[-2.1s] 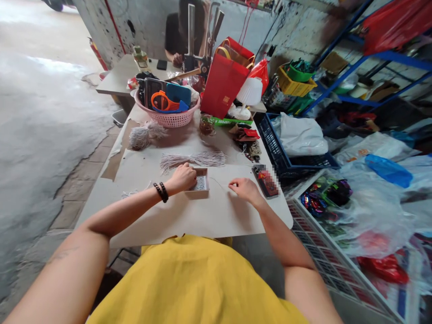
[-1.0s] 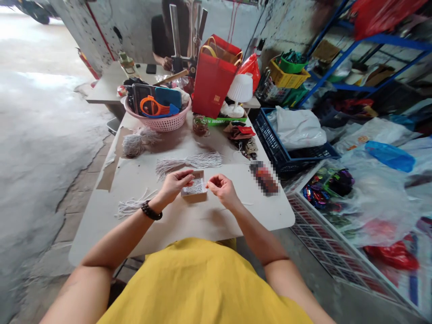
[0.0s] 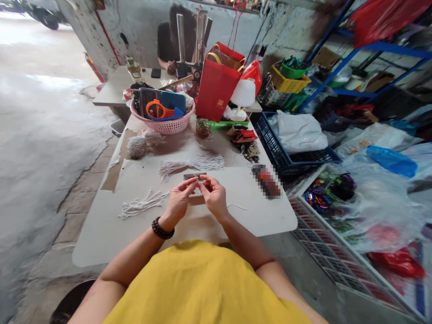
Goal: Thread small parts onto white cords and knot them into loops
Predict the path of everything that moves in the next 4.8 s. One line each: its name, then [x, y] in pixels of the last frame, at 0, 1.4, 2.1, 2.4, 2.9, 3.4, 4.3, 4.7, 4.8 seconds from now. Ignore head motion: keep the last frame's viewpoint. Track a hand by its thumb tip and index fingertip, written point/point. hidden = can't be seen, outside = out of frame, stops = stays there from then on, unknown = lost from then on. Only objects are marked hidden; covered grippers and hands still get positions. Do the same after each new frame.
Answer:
white cord: [205, 184] [201, 181] [211, 181] [199, 190] [196, 192] [196, 191] [203, 192] stops
small white plastic part: [198, 180] [194, 179] [199, 184] [198, 185] hidden hidden hidden hidden [203, 189]
left hand: [198, 182]/[197, 179] [190, 175]/[191, 178] [197, 182]/[198, 183] [194, 183]/[198, 184] [192, 185]/[196, 184] [194, 184]/[197, 185] [201, 195]/[205, 194] [202, 192]/[202, 194] [201, 191]/[200, 194]
right hand: [199, 184]/[199, 179] [202, 188]/[199, 181] [225, 180]/[223, 185] [201, 186]/[200, 182] [198, 188]/[196, 189] [198, 190]/[196, 190] [202, 187]/[201, 192] [205, 187]/[202, 189] [204, 191]/[200, 184]

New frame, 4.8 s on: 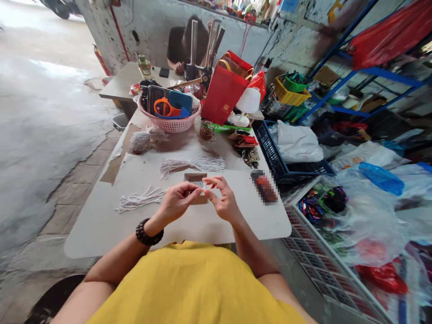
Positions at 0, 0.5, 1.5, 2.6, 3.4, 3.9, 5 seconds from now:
left hand: [202, 190]/[200, 193] [200, 195]/[197, 202] [202, 194]/[203, 200] [200, 188]/[202, 190] [203, 195]/[200, 201] [202, 189]/[199, 194] [200, 191]/[201, 194]
right hand: [205, 190]/[201, 183] [205, 194]/[199, 197] [206, 202]/[197, 202] [206, 187]/[205, 190] [203, 193]/[203, 195] [205, 190]/[202, 190] [203, 192]/[201, 192]

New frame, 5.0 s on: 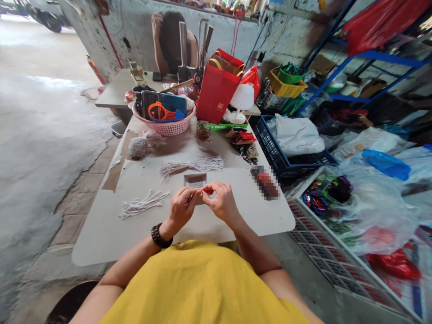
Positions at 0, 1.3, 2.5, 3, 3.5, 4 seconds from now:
white cord: [200, 191] [203, 192] [201, 196] [198, 200] [195, 207] [196, 206]
left hand: [200, 192]/[201, 195] [203, 191]/[200, 195] [196, 198]/[197, 198] [189, 191]/[191, 200] [178, 193]/[174, 209] [193, 203]/[188, 209]
right hand: [203, 192]/[201, 192] [204, 195]/[206, 182] [204, 197]/[203, 198] [206, 197]/[204, 199] [207, 209]/[209, 215] [205, 204]/[205, 208]

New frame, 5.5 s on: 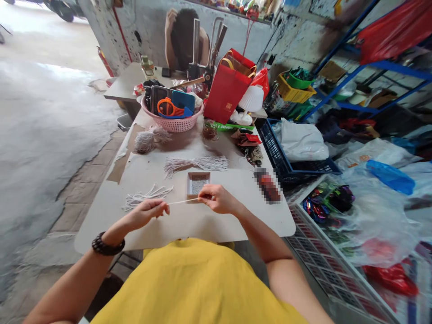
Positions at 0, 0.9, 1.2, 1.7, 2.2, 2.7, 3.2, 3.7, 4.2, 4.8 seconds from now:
white cord: hidden hidden [210, 157] [231, 186] [221, 188] [212, 188] [208, 182] [206, 181] [205, 182] [217, 204]
left hand: [170, 206]/[167, 216] [198, 182]/[197, 183] [200, 179]/[199, 181] [203, 181]/[201, 184] [205, 182]/[200, 178] [203, 181]/[199, 174] [202, 180]/[198, 171] [204, 180]/[202, 177] [194, 173]/[193, 177] [207, 184]/[204, 186]
right hand: [197, 200]/[198, 204] [205, 160]/[204, 163] [218, 158]/[216, 158] [235, 191]/[234, 192] [221, 186]/[222, 187] [210, 186]/[215, 184] [206, 184]/[211, 182] [206, 182]/[208, 182] [206, 190]/[205, 188] [240, 188]/[238, 196]

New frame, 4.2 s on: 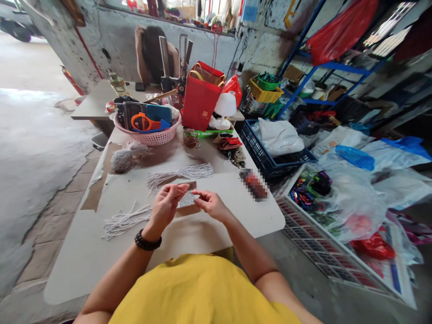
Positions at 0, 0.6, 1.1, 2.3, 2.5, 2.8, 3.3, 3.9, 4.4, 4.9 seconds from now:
white cord: [190, 192] [204, 212] [195, 205] [194, 202] [194, 202] [193, 204] [195, 213] [196, 214] [190, 212] [189, 207]
left hand: [177, 185]/[178, 189] [191, 194]/[189, 196] [190, 194]/[192, 196] [190, 198]/[194, 198] [190, 198]/[193, 198] [191, 198]/[193, 199] [197, 208]/[198, 212] [194, 223]/[195, 219] [192, 211]/[193, 215] [187, 209]/[188, 212]
right hand: [193, 200]/[192, 198] [225, 192]/[225, 200] [198, 198]/[198, 192] [193, 202]/[192, 202] [192, 203]/[192, 202] [195, 201]/[193, 200] [194, 204]/[193, 207] [202, 201]/[202, 208] [191, 205]/[190, 211] [190, 211]/[186, 202]

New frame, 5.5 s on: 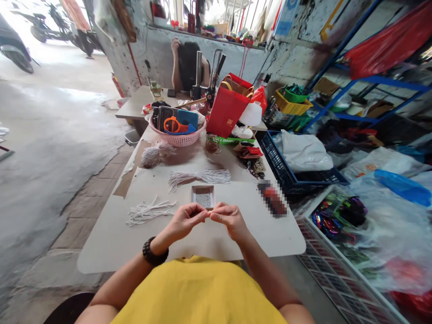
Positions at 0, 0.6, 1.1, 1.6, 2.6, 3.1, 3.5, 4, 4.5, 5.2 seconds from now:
right hand: [208, 216]/[207, 216] [216, 219]/[206, 218] [217, 217]/[205, 214] [213, 213]/[206, 209] [211, 207]/[209, 209] [210, 211]/[208, 209] [209, 211]/[207, 211] [210, 209]/[208, 210] [212, 212]/[210, 212] [212, 209]/[215, 211]

